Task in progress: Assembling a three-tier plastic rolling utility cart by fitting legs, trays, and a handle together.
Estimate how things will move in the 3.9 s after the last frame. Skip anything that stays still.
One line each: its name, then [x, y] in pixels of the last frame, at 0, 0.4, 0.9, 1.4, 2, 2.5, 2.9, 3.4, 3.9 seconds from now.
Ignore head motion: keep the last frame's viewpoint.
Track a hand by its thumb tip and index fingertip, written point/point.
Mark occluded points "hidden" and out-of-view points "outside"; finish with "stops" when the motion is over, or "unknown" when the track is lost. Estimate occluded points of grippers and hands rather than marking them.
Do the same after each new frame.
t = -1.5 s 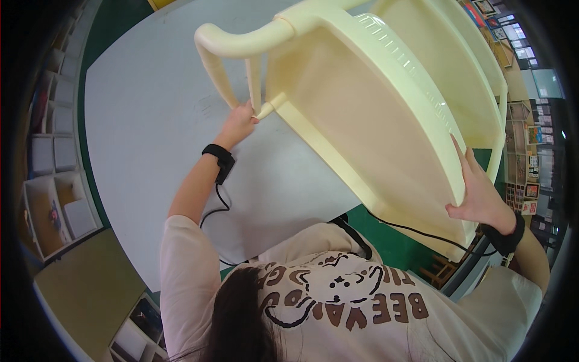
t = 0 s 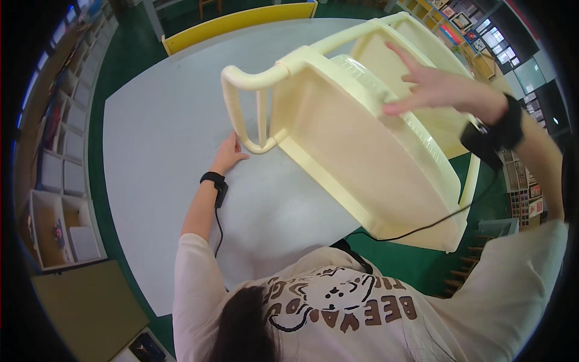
cream three-tier plastic utility cart: [380, 113] [375, 113] [365, 118] [363, 118] [371, 121] [383, 119] [391, 112] [404, 122] [389, 116]
left hand: [246, 153]/[238, 134] [248, 152]/[245, 141] [247, 152]/[246, 146] [247, 148]/[245, 142] [240, 148]/[232, 132] [249, 137]/[241, 124] [256, 140]/[251, 134] [262, 158]/[253, 153] [306, 179]/[315, 177]
right hand: [390, 114]/[396, 52] [340, 99]/[336, 50] [343, 103]/[336, 52] [344, 98]/[338, 50] [435, 129]/[386, 69] [482, 213]/[480, 183] [450, 187]/[455, 184] [451, 176]/[458, 177] [442, 169]/[451, 169]

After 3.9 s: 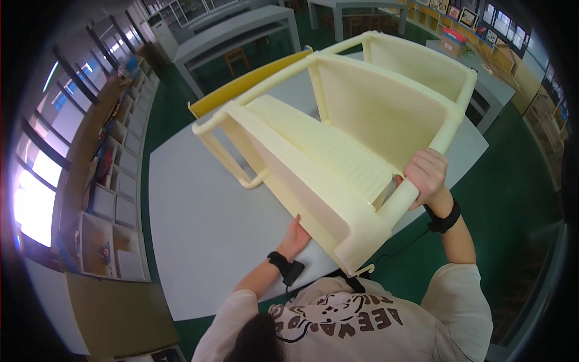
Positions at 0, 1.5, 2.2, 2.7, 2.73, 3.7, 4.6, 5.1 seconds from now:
cream three-tier plastic utility cart: [353, 136] [339, 131] [414, 147] [403, 182] [383, 152] [411, 182] [385, 152] [306, 145]
left hand: [299, 213]/[310, 212] [172, 204]/[177, 190] [139, 155]/[133, 127] [88, 188]/[93, 128] [91, 163]/[102, 112] [214, 160]/[222, 167] [172, 25]/[184, 22] [157, 137]/[163, 112]
right hand: [405, 178]/[417, 174] [448, 10]/outside unknown

